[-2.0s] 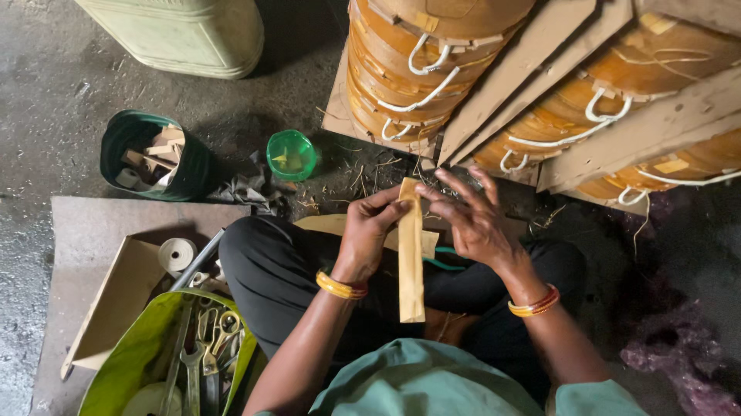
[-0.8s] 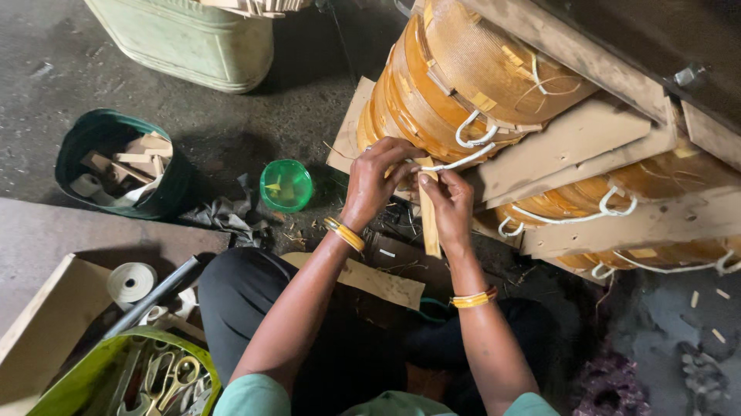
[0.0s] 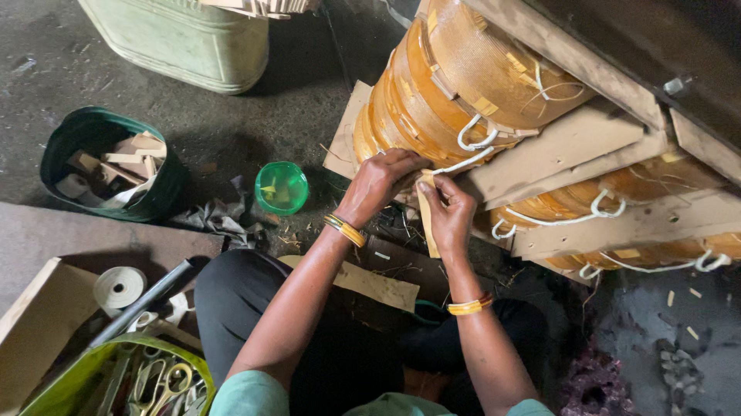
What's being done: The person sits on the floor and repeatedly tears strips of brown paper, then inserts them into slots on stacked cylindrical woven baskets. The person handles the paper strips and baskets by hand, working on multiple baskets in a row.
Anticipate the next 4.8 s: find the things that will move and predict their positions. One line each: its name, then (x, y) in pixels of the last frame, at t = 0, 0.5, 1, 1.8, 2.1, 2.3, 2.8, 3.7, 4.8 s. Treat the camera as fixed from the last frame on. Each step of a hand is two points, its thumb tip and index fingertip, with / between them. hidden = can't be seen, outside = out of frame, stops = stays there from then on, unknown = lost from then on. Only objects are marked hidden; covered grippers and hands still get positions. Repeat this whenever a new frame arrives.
folded brown paper strip: (428, 215) (427, 195) (428, 162) (432, 183) (430, 183) (424, 187) (414, 203) (410, 152) (434, 161)
left hand: (416, 180)/(423, 163) (404, 192)/(419, 168) (414, 167)/(408, 161) (420, 185)/(422, 170) (406, 185)/(415, 167) (398, 183)/(406, 167) (396, 195)/(394, 186) (409, 186)/(403, 188) (412, 176)/(406, 177)
right hand: (422, 186)/(420, 181) (424, 183)/(417, 185) (426, 172)/(430, 165) (425, 191)/(440, 176) (427, 191)/(436, 175) (425, 198)/(435, 189) (412, 191)/(408, 202) (423, 190)/(429, 172) (453, 179)/(434, 183)

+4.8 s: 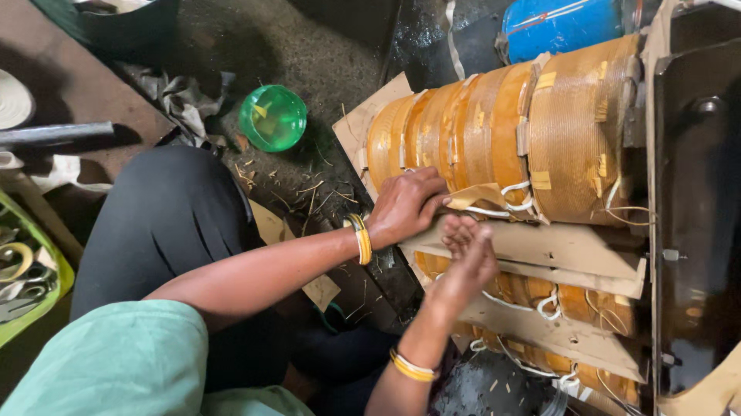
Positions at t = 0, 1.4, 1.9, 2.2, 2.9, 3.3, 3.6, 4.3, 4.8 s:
folded brown paper strip: (475, 198) (452, 230) (466, 237) (478, 202) (474, 226) (472, 247) (473, 239) (480, 241) (485, 242)
left hand: (445, 199)/(437, 195) (457, 218)/(453, 210) (449, 217)/(463, 206) (457, 208)/(456, 205) (468, 232)/(469, 216) (479, 232)/(480, 223) (467, 234)/(478, 223) (481, 229)/(490, 217) (483, 232)/(481, 227)
right hand: (487, 226)/(464, 217) (435, 233)/(442, 222) (471, 241)/(456, 237) (488, 228)/(477, 221) (474, 226)/(480, 212) (466, 247)/(476, 242) (479, 237)/(462, 240) (486, 215)/(484, 222) (463, 271)/(478, 263)

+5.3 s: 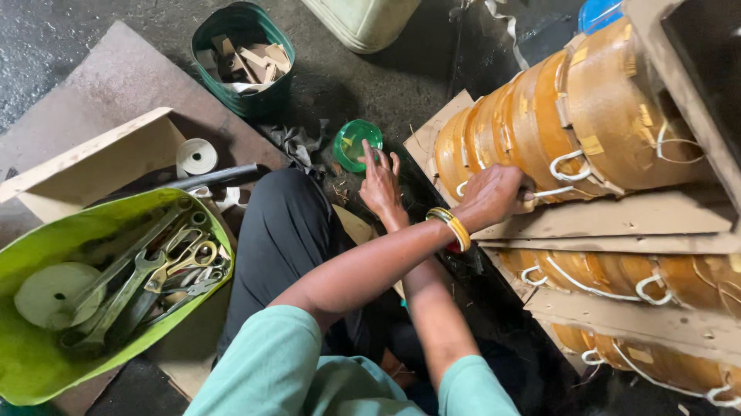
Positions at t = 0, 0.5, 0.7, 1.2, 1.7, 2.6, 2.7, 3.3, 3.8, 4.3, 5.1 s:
folded brown paper strip: (524, 202) (526, 206) (526, 206) (530, 202) (523, 202) (523, 185) (522, 182) (522, 193) (518, 192) (525, 189) (533, 195)
left hand: (527, 200)/(527, 192) (527, 194)/(530, 195) (525, 194)/(531, 189) (525, 196)/(530, 189) (522, 194)/(523, 190) (519, 180)/(508, 184) (517, 181)/(508, 178) (509, 194)/(518, 189) (522, 204)/(510, 190) (513, 181)/(514, 184) (521, 196)/(531, 183)
right hand: (368, 175)/(363, 127) (372, 186)/(374, 146) (460, 229)/(498, 221) (526, 220)/(526, 218) (527, 214)/(525, 207) (534, 204)/(528, 189) (536, 201)/(531, 190) (545, 209)/(537, 194) (537, 195)/(534, 192) (541, 202)/(538, 185) (488, 250)/(497, 251)

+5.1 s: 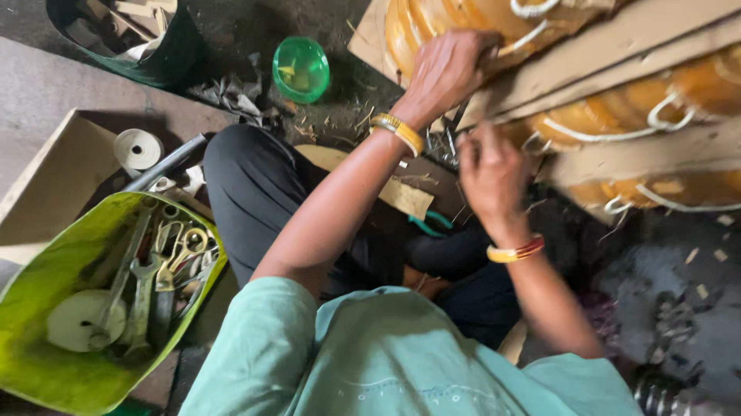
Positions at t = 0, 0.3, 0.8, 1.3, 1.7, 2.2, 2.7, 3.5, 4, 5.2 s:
folded brown paper strip: (502, 51) (482, 51) stops
wide brown paper piece: (388, 191) (380, 184) (434, 197) (414, 205) (372, 202) stops
folded brown paper strip: hidden hidden hidden (535, 237) (550, 267) (556, 290) (545, 290) (246, 156) (202, 178) (462, 196)
left hand: (486, 58)/(492, 37) (425, 76)/(413, 53) (436, 188)/(435, 182) (477, 190)/(459, 189) (532, 248)/(533, 236) (532, 260)/(541, 262) (525, 270)/(532, 270) (214, 214)/(213, 193) (209, 250)/(216, 214) (471, 152)/(471, 127)
right hand: (464, 138)/(474, 135) (410, 194)/(428, 175) (493, 222)/(496, 217) (566, 261)/(559, 258) (577, 282)/(571, 279) (576, 312)/(579, 307) (568, 307)/(566, 300) (376, 131)/(370, 95) (321, 89)/(293, 57) (526, 166)/(531, 143)

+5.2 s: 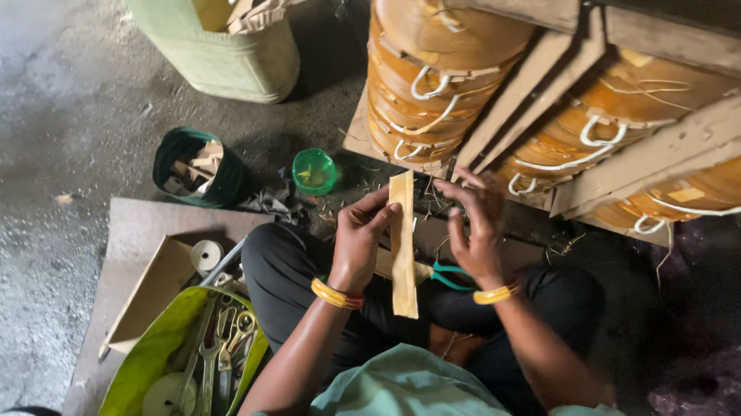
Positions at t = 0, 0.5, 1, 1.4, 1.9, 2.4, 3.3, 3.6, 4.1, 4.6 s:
folded brown paper strip: (403, 244) (476, 222) (479, 198) (450, 154) (459, 155) (467, 109) (469, 101) (471, 111) (450, 99) (425, 93)
left hand: (397, 208)/(399, 188) (454, 104)/(454, 77) (466, 80)/(468, 74) (447, 63)/(454, 50) (457, 65)/(457, 56) (475, 100)/(477, 79) (481, 79)/(472, 74) (465, 87)/(455, 82) (441, 108)/(431, 82) (429, 90)/(411, 87)
right hand: (448, 208)/(440, 190) (482, 182)/(474, 173) (474, 154)/(466, 153) (454, 103)/(441, 90) (448, 110)/(440, 94) (454, 106)/(447, 93) (456, 97)/(448, 91) (468, 128)/(462, 118) (450, 84)/(445, 93) (441, 95)/(427, 76)

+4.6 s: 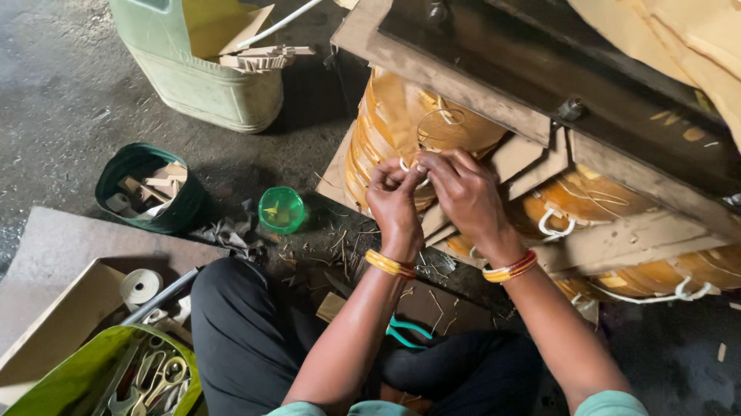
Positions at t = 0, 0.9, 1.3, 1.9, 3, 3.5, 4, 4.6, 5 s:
folded brown paper strip: (415, 169) (418, 182) (412, 187) (428, 214) (440, 149) (413, 174) (394, 204) (429, 142) (442, 161)
left hand: (418, 165)/(401, 159) (415, 190)/(404, 175) (417, 199)/(401, 187) (414, 177)/(427, 187) (407, 185)/(408, 165) (407, 190)/(405, 174) (405, 179)/(396, 186) (417, 158)/(418, 160) (415, 160)/(415, 157)
right hand: (431, 174)/(421, 157) (426, 167)/(421, 160) (430, 168)/(423, 161) (441, 183)/(430, 169) (414, 174)/(415, 166) (420, 174)/(411, 160) (439, 190)/(423, 162) (426, 168)/(438, 160) (427, 182)/(430, 158)

